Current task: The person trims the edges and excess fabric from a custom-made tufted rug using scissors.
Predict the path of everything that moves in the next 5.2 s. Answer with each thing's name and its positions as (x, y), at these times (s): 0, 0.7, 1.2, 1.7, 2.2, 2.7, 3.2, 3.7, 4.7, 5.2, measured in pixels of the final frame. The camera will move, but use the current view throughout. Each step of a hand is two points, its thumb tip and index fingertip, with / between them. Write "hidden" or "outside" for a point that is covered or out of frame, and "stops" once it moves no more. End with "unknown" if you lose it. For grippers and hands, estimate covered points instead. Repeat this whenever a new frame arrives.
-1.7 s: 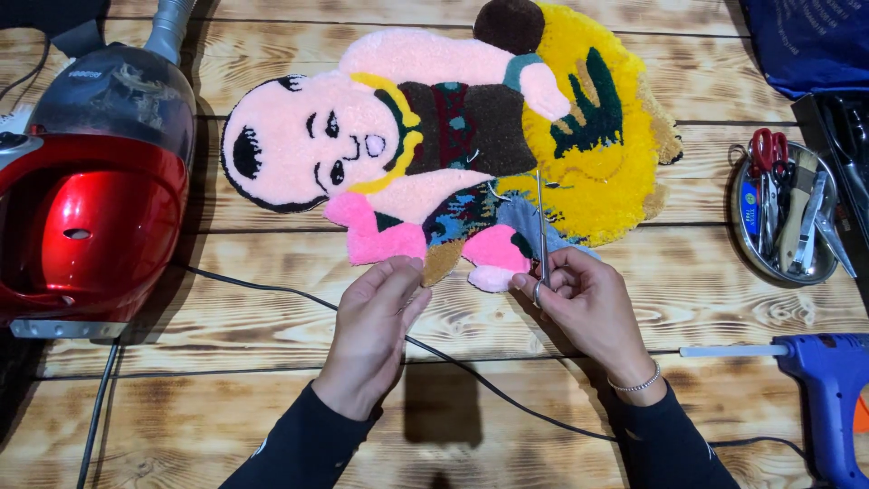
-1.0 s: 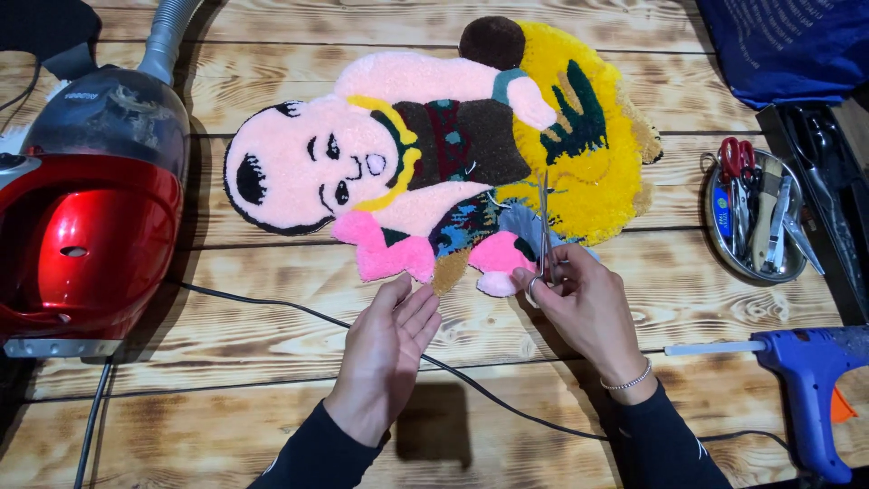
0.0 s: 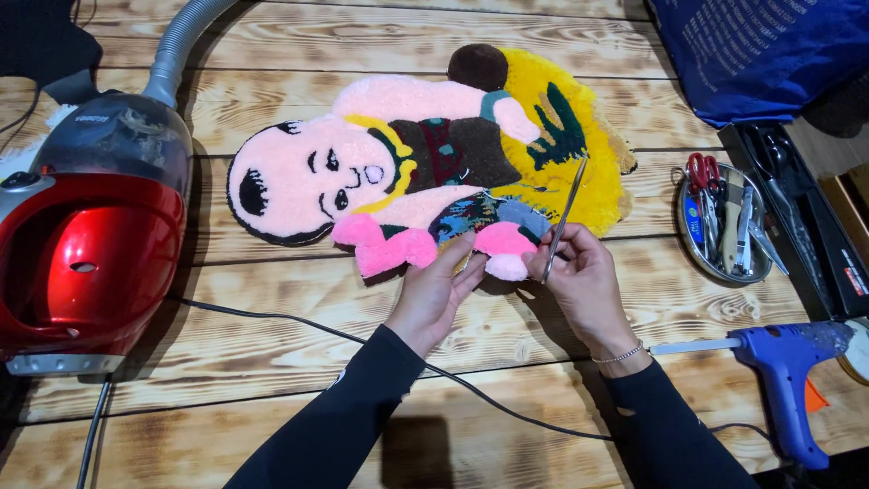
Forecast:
long silver scissors: (561, 228) (566, 252) (568, 303) (567, 304) (574, 296) (585, 273) (529, 312) (526, 307) (608, 247) (619, 240)
colorful tufted rug of a child: (437, 166) (444, 157) (446, 158) (447, 156) (445, 152) (442, 155) (447, 156) (444, 165) (466, 166) (469, 161)
left hand: (464, 238)/(474, 236) (502, 271)/(491, 256) (504, 273)/(493, 254) (507, 273)/(497, 258) (508, 270)/(502, 260) (505, 272)/(495, 250) (479, 229)/(500, 235) (496, 233)/(523, 243) (523, 240)/(551, 247) (534, 243)/(552, 248)
right hand: (529, 256)/(543, 242) (555, 289)/(558, 288) (578, 343)/(597, 354) (589, 342)/(608, 355) (586, 336)/(628, 335) (589, 317)/(599, 321) (520, 348)/(516, 360) (511, 339)/(510, 362) (567, 253)/(590, 243) (576, 256)/(597, 244)

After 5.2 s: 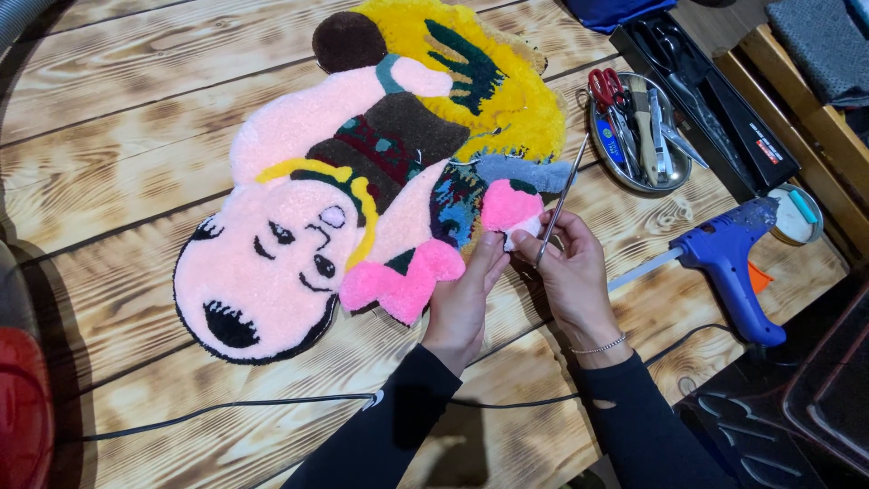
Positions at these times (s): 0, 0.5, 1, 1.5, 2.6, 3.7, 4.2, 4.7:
long silver scissors: (559, 208) (564, 206) (560, 207) (562, 204) (559, 201) (551, 297) stops
left hand: (480, 236)/(496, 230) (503, 236)/(494, 223) (510, 232)/(509, 227) (509, 230)/(514, 231) (513, 232)/(509, 224) (517, 230)/(514, 224) (515, 234)/(515, 233) (515, 230)/(518, 230)
right hand: (524, 235)/(538, 215) (530, 234)/(543, 214) (526, 227)/(541, 213) (533, 226)/(545, 209) (531, 222)/(544, 209) (537, 331)/(567, 350) (532, 325)/(550, 351) (531, 337)/(548, 358)

